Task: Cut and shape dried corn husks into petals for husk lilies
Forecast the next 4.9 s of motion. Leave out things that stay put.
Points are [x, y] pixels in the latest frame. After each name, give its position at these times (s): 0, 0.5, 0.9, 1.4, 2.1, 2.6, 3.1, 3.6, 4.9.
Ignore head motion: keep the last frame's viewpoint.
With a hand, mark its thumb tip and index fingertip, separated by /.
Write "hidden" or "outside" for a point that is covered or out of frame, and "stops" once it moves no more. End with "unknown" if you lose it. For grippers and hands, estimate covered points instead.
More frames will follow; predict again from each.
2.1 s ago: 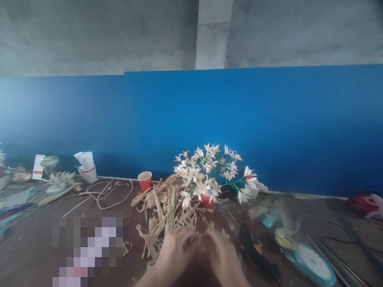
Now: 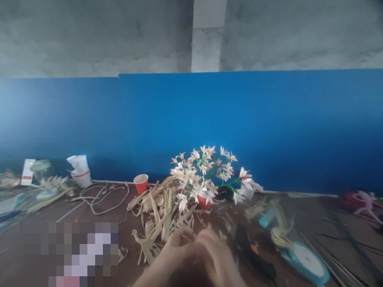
left hand: [199, 241]/[194, 244] [198, 240]/[190, 249] [198, 238]/[191, 247] [195, 237]/[189, 244] [194, 239]/[190, 245] [198, 239]/[194, 250] [197, 239]/[192, 250] [194, 244]/[198, 244] [192, 235]/[194, 243]
right hand: [202, 248]/[196, 250] [201, 244]/[197, 247] [198, 241]/[196, 247] [196, 244]/[196, 249] [200, 246]/[202, 254] [199, 244]/[199, 246] [201, 239]/[197, 243] [200, 238]/[200, 248] [235, 234]/[233, 226]

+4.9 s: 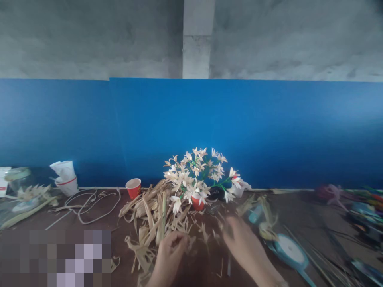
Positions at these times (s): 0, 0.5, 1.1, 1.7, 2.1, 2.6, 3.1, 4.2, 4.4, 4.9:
black hot glue gun: hidden [229, 236] [206, 253] [206, 254] [206, 254] [205, 254] [205, 254] [212, 245] [214, 255] [237, 241]
small unfinished corn husk lily: [190, 242] [188, 241] [186, 241] [187, 241] [187, 241] [186, 240] [186, 240] [187, 241] [186, 240] [182, 235]
left hand: [187, 236]/[188, 245] [186, 233]/[186, 241] [183, 235]/[186, 244] [182, 237]/[186, 245] [182, 236]/[186, 243] [182, 236]/[186, 243] [181, 238]/[186, 241] [183, 240]/[188, 244] [181, 237]/[185, 241] [177, 232]/[180, 235]
right hand: [227, 232]/[225, 224] [227, 243]/[223, 235] [203, 257]/[203, 262] [201, 260]/[202, 262] [203, 260]/[200, 261] [204, 261]/[202, 262] [205, 260]/[202, 262] [210, 252]/[208, 241] [214, 259]/[215, 263] [250, 253]/[241, 236]

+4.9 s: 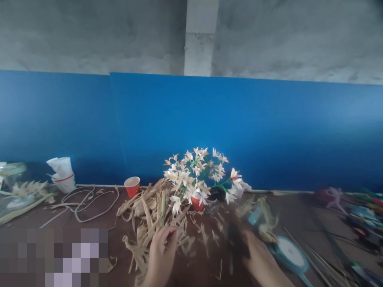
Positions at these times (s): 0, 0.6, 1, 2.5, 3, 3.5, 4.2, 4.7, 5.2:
small unfinished corn husk lily: [181, 235] [180, 235] [181, 236] [188, 242] [189, 242] [189, 239] [190, 240] stops
left hand: [176, 232]/[179, 235] [177, 232]/[179, 234] [178, 232]/[180, 236] [187, 239]/[184, 247] [186, 241]/[186, 248] [189, 236]/[185, 246] [188, 239]/[189, 241] [188, 240]/[188, 246] [187, 242]/[189, 248]
right hand: [249, 255]/[241, 237] [190, 248]/[187, 250] [193, 235]/[191, 240] [195, 234]/[194, 240] [194, 235]/[193, 240] [197, 230]/[192, 224] [195, 230]/[194, 237] [195, 230]/[195, 237] [196, 232]/[195, 241]

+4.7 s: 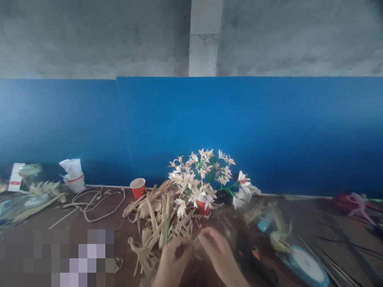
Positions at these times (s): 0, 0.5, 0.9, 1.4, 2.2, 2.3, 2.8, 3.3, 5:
left hand: [193, 245]/[193, 252] [192, 247]/[194, 253] [194, 250]/[197, 256] [196, 244]/[193, 250] [199, 251]/[197, 252] [197, 250]/[196, 253] [192, 248]/[194, 251] [190, 248]/[194, 249] [200, 255]/[198, 263]
right hand: [200, 235]/[200, 242] [201, 236]/[200, 246] [202, 236]/[203, 246] [216, 225]/[216, 231] [199, 237]/[199, 245] [199, 238]/[199, 246] [200, 238]/[197, 243] [198, 241]/[200, 251] [201, 240]/[202, 250]

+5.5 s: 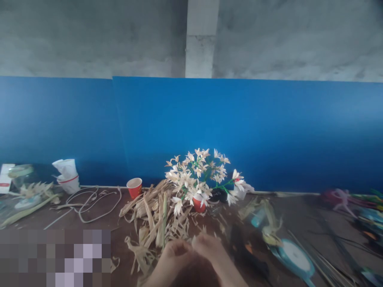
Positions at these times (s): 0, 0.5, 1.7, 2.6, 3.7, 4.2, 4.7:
black hot glue gun: [242, 250] [242, 250] [204, 254] [200, 257] [201, 256] [236, 244] hidden
small unfinished corn husk lily: [193, 247] [193, 246] [186, 238] [183, 238] [184, 237] [186, 240] [185, 241]
left hand: [196, 252]/[193, 257] [197, 250]/[199, 261] [186, 232]/[186, 241] [185, 235]/[187, 241] stops
right hand: [191, 245]/[193, 250] [192, 244]/[196, 250] [206, 258]/[203, 252] [203, 260]/[201, 250] [207, 256]/[203, 253] [245, 257]/[234, 240] [225, 251]/[218, 252]

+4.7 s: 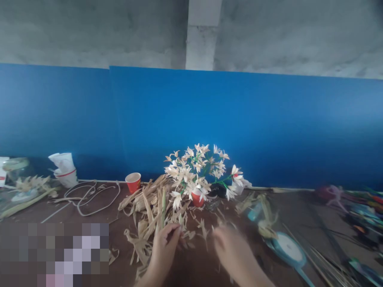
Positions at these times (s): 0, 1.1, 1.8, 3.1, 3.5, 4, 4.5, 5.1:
left hand: [181, 227]/[183, 231] [181, 230]/[186, 233] [182, 235]/[188, 236] [186, 232]/[188, 237] [183, 233]/[185, 230] [182, 234]/[186, 236] stops
right hand: [222, 243]/[216, 244] [189, 227]/[187, 229] [189, 227]/[186, 231] [189, 223]/[188, 223] [190, 222]/[190, 225] [188, 224]/[189, 229] stops

